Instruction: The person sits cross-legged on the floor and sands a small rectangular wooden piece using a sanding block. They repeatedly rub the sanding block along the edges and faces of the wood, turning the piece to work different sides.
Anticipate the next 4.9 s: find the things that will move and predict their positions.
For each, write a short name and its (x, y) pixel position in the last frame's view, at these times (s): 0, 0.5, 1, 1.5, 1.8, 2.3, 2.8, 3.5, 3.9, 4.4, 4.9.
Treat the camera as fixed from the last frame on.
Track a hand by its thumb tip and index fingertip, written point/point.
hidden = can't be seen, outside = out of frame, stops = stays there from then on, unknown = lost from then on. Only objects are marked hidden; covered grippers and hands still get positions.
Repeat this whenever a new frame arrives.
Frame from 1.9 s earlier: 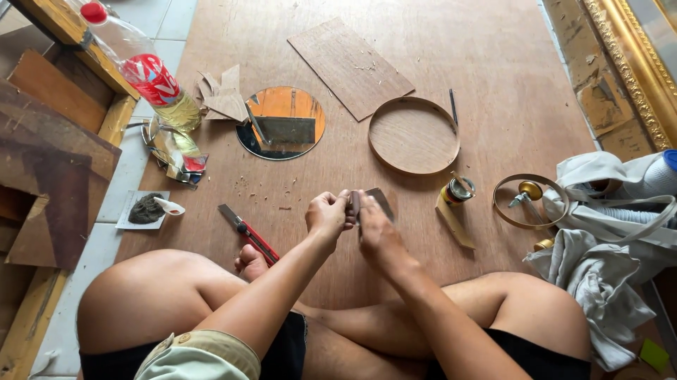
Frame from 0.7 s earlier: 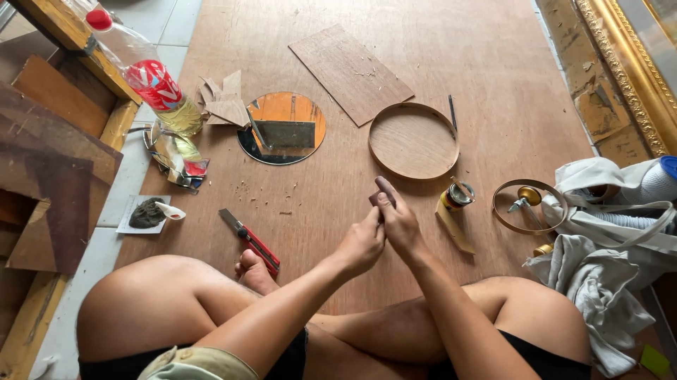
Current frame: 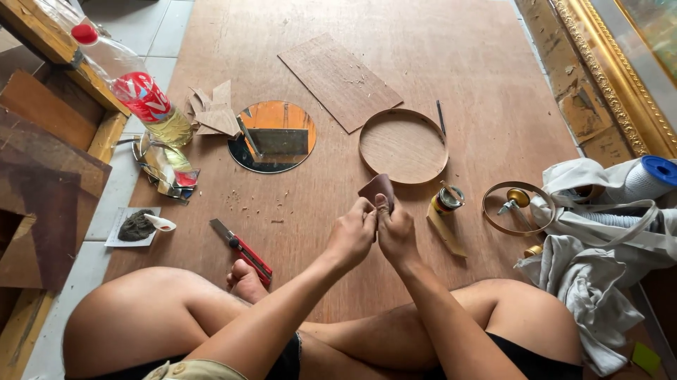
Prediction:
folded dark brown sandpaper: (378, 192) (366, 202) (376, 194) (374, 199) (372, 205) (372, 205) (371, 206) (371, 206) (362, 207) (368, 212) (380, 196)
small angled wooden strip: (374, 214) (373, 214) (372, 213) (373, 213) (363, 205) (363, 205) (362, 206) (362, 207) (320, 186) (343, 189) (362, 210)
left hand: (373, 213)/(376, 218) (356, 212)/(359, 209) (366, 211)/(371, 219) (369, 211)/(370, 219) (354, 202)/(353, 214) (356, 203)/(354, 214) (355, 204)/(354, 214) (360, 205)/(360, 215) (321, 186)/(330, 194) (348, 183)/(332, 183) (373, 220)/(365, 215)
right hand: (376, 191)/(372, 207) (357, 200)/(355, 193) (384, 197)/(370, 216) (383, 196)/(367, 218) (374, 199)/(359, 214) (370, 199)/(356, 204) (369, 192)/(353, 205) (368, 192)/(352, 209) (365, 206)/(357, 213) (364, 203)/(366, 187) (373, 194)/(372, 189)

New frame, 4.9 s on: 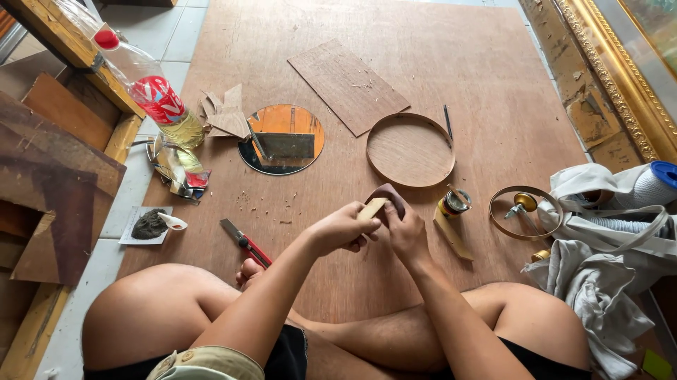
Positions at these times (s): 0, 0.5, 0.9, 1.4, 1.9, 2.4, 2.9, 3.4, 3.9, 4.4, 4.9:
folded dark brown sandpaper: (387, 198) (385, 197) (373, 207) (382, 202) (370, 211) (380, 205) (379, 202) (379, 204) (402, 198) (395, 196) (423, 206)
small angled wooden strip: (369, 212) (371, 210) (361, 209) (372, 216) (359, 212) (371, 218) (367, 205) (369, 205) (373, 205) (362, 209) (371, 195)
left hand: (380, 223)/(372, 218) (378, 219)/(383, 207) (368, 220)/(374, 219) (375, 228)/(380, 222) (365, 224)/(370, 218) (377, 230)/(380, 220) (372, 211)/(371, 211) (375, 214)/(374, 215) (379, 213)/(376, 203) (376, 217)/(377, 200) (370, 209)/(370, 190)
right hand: (381, 197)/(379, 191) (389, 218)/(386, 185) (381, 229)/(371, 195) (388, 222)/(381, 192) (379, 233)/(368, 200) (387, 227)/(377, 196) (380, 219)/(379, 189) (379, 225)/(375, 195) (404, 212)/(403, 179) (386, 214)/(369, 188) (426, 202)/(446, 198)

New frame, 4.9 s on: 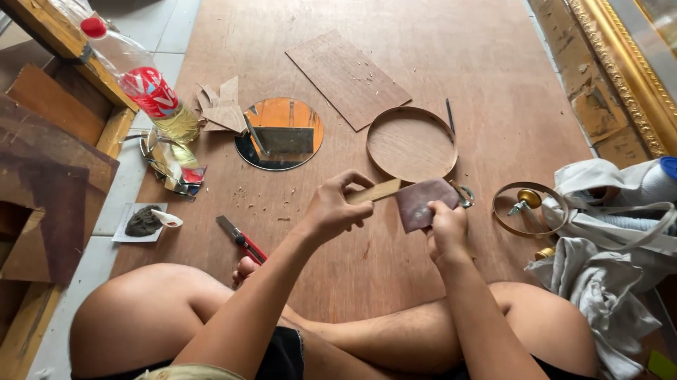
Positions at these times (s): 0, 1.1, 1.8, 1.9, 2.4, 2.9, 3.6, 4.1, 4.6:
folded dark brown sandpaper: (425, 204) (398, 195) (510, 197) (508, 202) (506, 185) (406, 211) (402, 197) (368, 214) (367, 215)
small angled wooden strip: (372, 193) (344, 171) hidden hidden hidden (372, 211) (379, 196) stops
small angled wooden strip: (454, 233) (454, 233) (454, 233) (454, 233) (433, 216) (348, 194) (353, 212) (348, 219) (350, 217)
left hand: (372, 208)/(371, 188) (335, 172)/(341, 165) (387, 219)/(385, 204) (407, 220)/(417, 205) (414, 238)/(413, 221) (345, 199)/(341, 200) (345, 216)/(347, 215) (348, 223)/(350, 218) (350, 223)/(352, 221)
right hand: (428, 199)/(448, 196) (398, 214)/(395, 176) (521, 209)/(520, 196) (521, 208)/(520, 200) (513, 197)/(520, 194) (412, 208)/(418, 202) (395, 203)/(397, 179) (365, 236)/(350, 211) (372, 233)/(361, 209)

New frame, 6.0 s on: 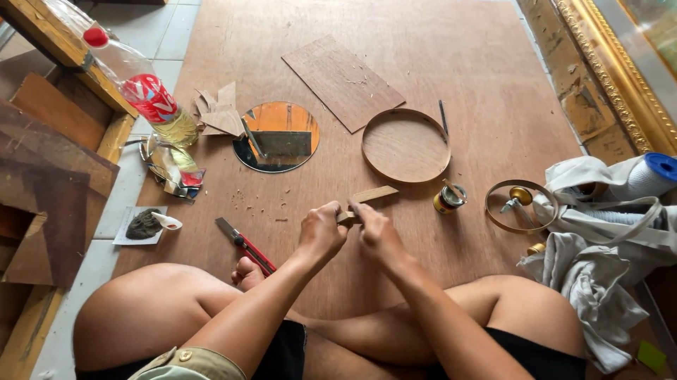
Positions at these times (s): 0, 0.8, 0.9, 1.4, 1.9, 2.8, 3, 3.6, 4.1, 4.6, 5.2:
folded dark brown sandpaper: (358, 213) (364, 212) (360, 218) (360, 216) (378, 200) (362, 217) (375, 216) (367, 216) (372, 212) (373, 214) (358, 211)
right hand: (368, 228)/(353, 203) (366, 227)/(357, 204) (355, 238)/(345, 211) (356, 231)/(348, 205) (389, 218)/(375, 187) (358, 236)/(346, 205) (374, 237)/(366, 207) (366, 229)/(356, 211) (377, 233)/(363, 208) (371, 237)/(364, 211) (358, 233)/(344, 210)

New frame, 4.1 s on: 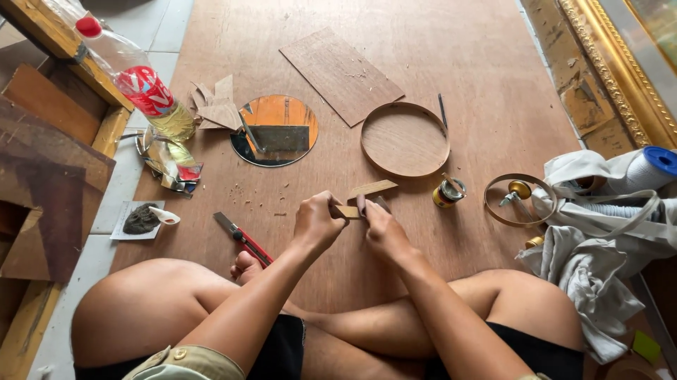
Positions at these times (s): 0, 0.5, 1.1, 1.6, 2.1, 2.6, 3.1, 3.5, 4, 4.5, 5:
folded dark brown sandpaper: (370, 206) (371, 209) (357, 205) (351, 200) (349, 199) (365, 204) (358, 211) (355, 211) (357, 211) (362, 213) (378, 196)
small angled wooden strip: (345, 211) (346, 211) (341, 207) (341, 208) (347, 207) (353, 207) (344, 205) (340, 208) (338, 206) (340, 211) (333, 184)
left hand: (341, 220)/(341, 208) (344, 221)/(341, 209) (342, 210)/(347, 208) (340, 211)/(347, 214) (343, 212)/(348, 213) (346, 211)/(349, 213) (347, 210)/(343, 209) (346, 211)/(337, 210) (344, 212)/(334, 209) (343, 212)/(331, 213) (321, 173)/(320, 188)
right hand: (375, 227)/(361, 203) (370, 231)/(363, 205) (356, 227)/(342, 204) (355, 221)/(340, 202) (354, 221)/(342, 191) (369, 229)/(361, 204) (356, 224)/(351, 214) (354, 222)/(345, 214) (362, 230)/(353, 230) (367, 234)/(363, 221) (384, 212)/(381, 185)

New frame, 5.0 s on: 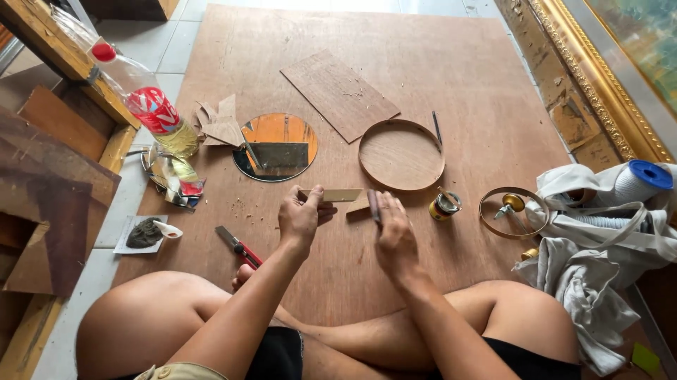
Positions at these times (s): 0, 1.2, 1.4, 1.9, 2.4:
folded dark brown sandpaper: (374, 207) (372, 200) (371, 195) (377, 194) (392, 194)
small angled wooden strip: (331, 195) (347, 210) (351, 220) (358, 215) (344, 204)
left hand: (319, 184)/(318, 199) (337, 197)/(351, 222) (348, 209)/(361, 225) (352, 210)/(366, 225) (349, 198)/(348, 208)
right hand: (381, 222)/(378, 196) (372, 219)/(363, 181) (371, 216)/(361, 195) (377, 220)/(367, 185) (394, 211)/(392, 178)

